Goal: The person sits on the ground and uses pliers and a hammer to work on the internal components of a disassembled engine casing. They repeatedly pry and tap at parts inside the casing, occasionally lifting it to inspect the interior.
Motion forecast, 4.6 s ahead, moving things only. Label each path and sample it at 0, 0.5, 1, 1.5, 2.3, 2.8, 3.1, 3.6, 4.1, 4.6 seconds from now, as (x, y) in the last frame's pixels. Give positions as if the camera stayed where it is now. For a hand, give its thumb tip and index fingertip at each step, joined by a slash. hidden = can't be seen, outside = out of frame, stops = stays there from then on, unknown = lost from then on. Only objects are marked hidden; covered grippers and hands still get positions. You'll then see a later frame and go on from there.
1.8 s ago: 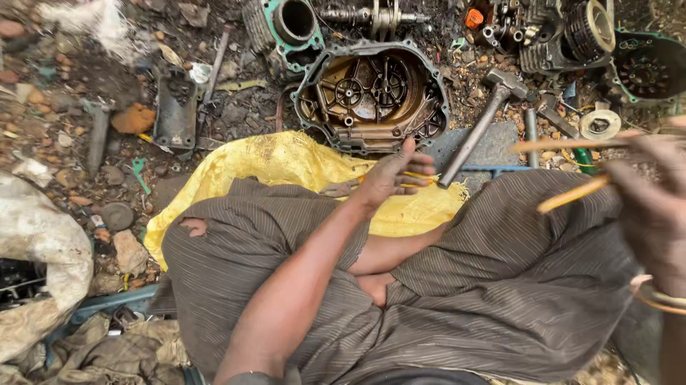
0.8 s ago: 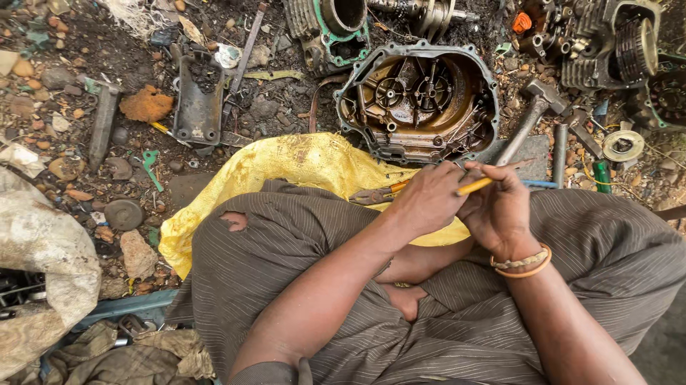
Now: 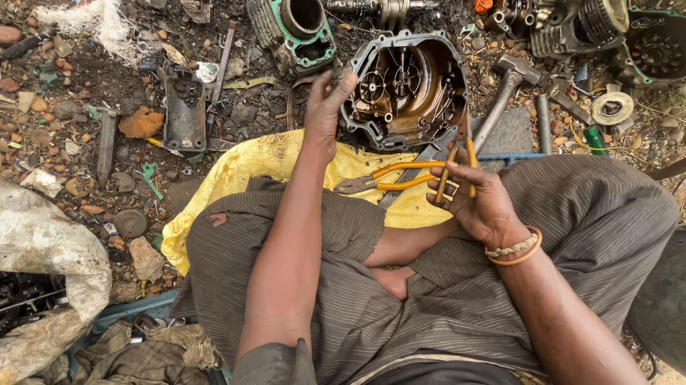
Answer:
oily metal engine casing: (404, 91) (361, 94) (329, 104) (329, 107) (329, 104) (336, 102) (341, 99) stops
long-nose pliers with yellow handles: (463, 152) (432, 145) (359, 139) (358, 140) (357, 135) (351, 131) (352, 130) (359, 126) (358, 128) (369, 125)
left hand: (359, 87)/(322, 70) (310, 100)/(283, 61) (272, 112)/(256, 58) (269, 114)/(257, 66) (270, 110)/(257, 65) (276, 113)/(260, 71) (281, 116)/(266, 74) (298, 90)/(278, 76) (288, 76)/(279, 80) (311, 91)/(283, 66)
right hand: (454, 164)/(447, 152) (429, 173)/(422, 155) (366, 148)/(360, 160) (366, 146)/(360, 158) (356, 147)/(359, 164) (349, 143)/(340, 159) (343, 143)/(348, 155) (354, 137)/(360, 137) (351, 138)/(361, 146) (369, 133)/(373, 146)

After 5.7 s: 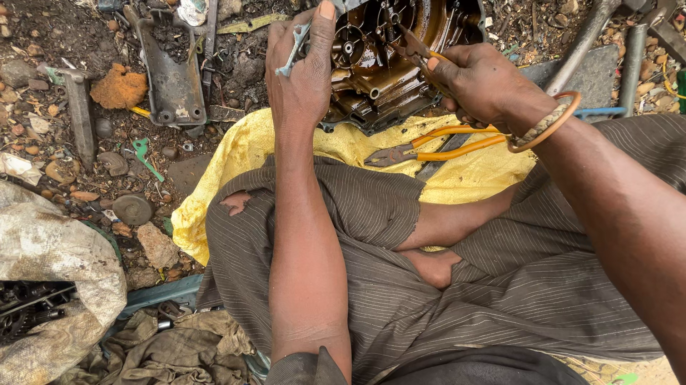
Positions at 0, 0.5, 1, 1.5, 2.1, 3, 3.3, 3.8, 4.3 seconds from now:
long-nose pliers with yellow handles: (420, 51) (420, 52) (417, 52) (407, 69) (413, 59) (415, 61) (416, 56) (418, 53) (418, 50)
right hand: (430, 64)/(431, 80) (427, 62)/(436, 76) (425, 65)/(435, 66) (409, 88)/(417, 103) (418, 83)/(427, 99) (419, 73)/(433, 97) (420, 71)/(433, 81) (423, 62)/(438, 65) (426, 59)/(440, 59)

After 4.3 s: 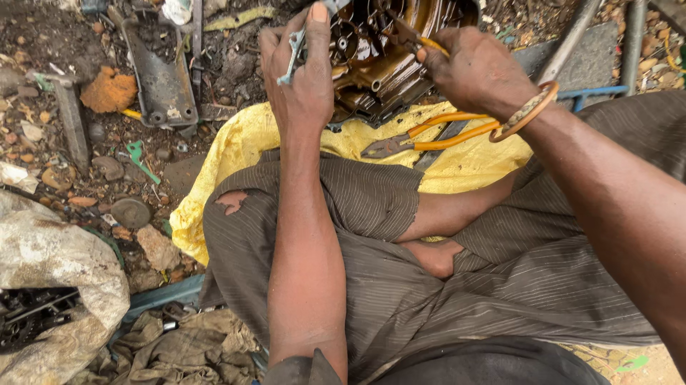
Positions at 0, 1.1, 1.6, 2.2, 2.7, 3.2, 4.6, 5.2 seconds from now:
oily metal engine casing: (388, 45) (391, 46) (386, 50) (387, 46) (369, 45) (363, 53) (370, 64) (366, 60)
long-nose pliers with yellow handles: (414, 40) (422, 35) (433, 27) (431, 39) (420, 39) (423, 32) (408, 45) (411, 49)
left hand: (318, 24)/(311, 13) (329, 26)/(319, 12) (329, 29)/(317, 13) (332, 23)/(318, 11) (317, 18)/(300, 8) (311, 24)/(289, 20) (332, 24)/(321, 11) (319, 42)/(300, 12)
right hand: (422, 49)/(436, 48) (425, 54)/(441, 66) (429, 39)/(447, 37) (443, 61)/(456, 64) (425, 69)/(436, 41) (424, 56)/(435, 33) (407, 60)/(415, 44) (403, 66)/(413, 38)

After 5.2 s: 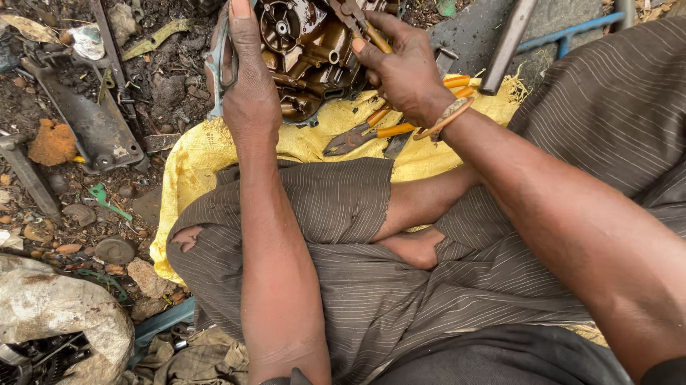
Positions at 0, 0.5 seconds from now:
right hand: (354, 46)/(361, 10) (368, 38)/(370, 0)

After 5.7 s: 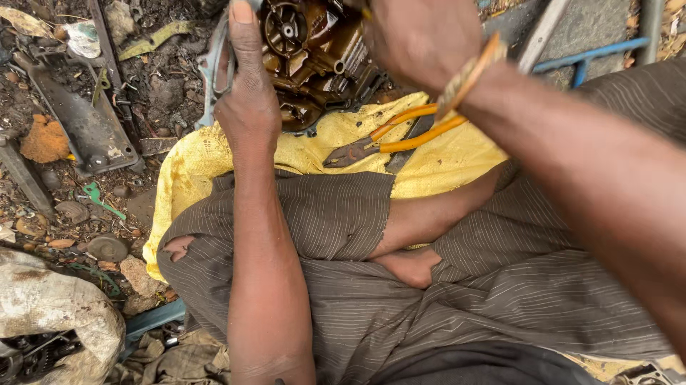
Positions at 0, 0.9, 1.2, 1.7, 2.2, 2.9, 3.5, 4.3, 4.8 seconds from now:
oily metal engine casing: (313, 51) outside (320, 14) (318, 31) (319, 34) (340, 36) (349, 41) (368, 43) (346, 39)
long-nose pliers with yellow handles: (362, 9) (358, 7) (345, 33) (374, 25) (379, 28) (393, 10) outside (396, 0) (395, 8)
left hand: (248, 63)/(241, 15) (228, 19)/(228, 15) (233, 23)/(229, 24) (239, 28)/(234, 15) (239, 26)/(230, 15) (274, 5)/(281, 17) (292, 16)/outside (311, 19)/(314, 39) (282, 11)/(293, 22)
right hand: (373, 21)/(376, 1) (367, 12)/(385, 27) (337, 59)/(361, 54) (384, 55)/(398, 40) (396, 78)/(397, 14) (409, 33)/(437, 32) outside outside (392, 20)/(417, 24)

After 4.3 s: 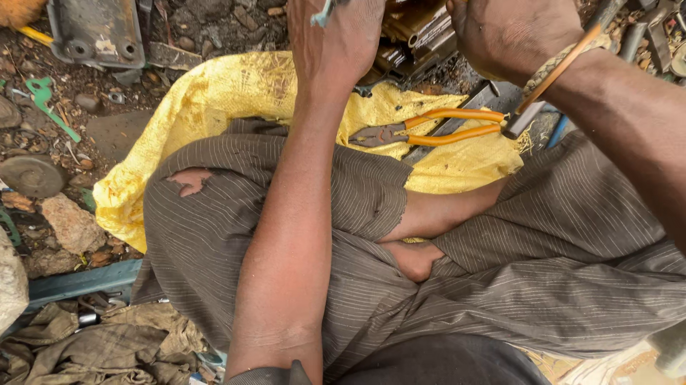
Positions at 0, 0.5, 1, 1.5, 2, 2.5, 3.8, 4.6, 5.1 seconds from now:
oily metal engine casing: (413, 32) (412, 17) (422, 0) outside outside outside outside outside outside
long-nose pliers with yellow handles: (448, 3) (441, 11) (443, 16) (444, 12) (442, 9) (447, 17) outside (461, 3) (451, 8)
left hand: outside/(358, 10) outside outside outside outside outside outside stops
right hand: (470, 5)/outside (438, 19)/(451, 33) (440, 36)/(456, 21) (449, 51)/(461, 31) (447, 31)/(461, 47) (440, 19)/(460, 35) outside/(482, 14) (457, 30)/(450, 59) (446, 33)/(445, 62)

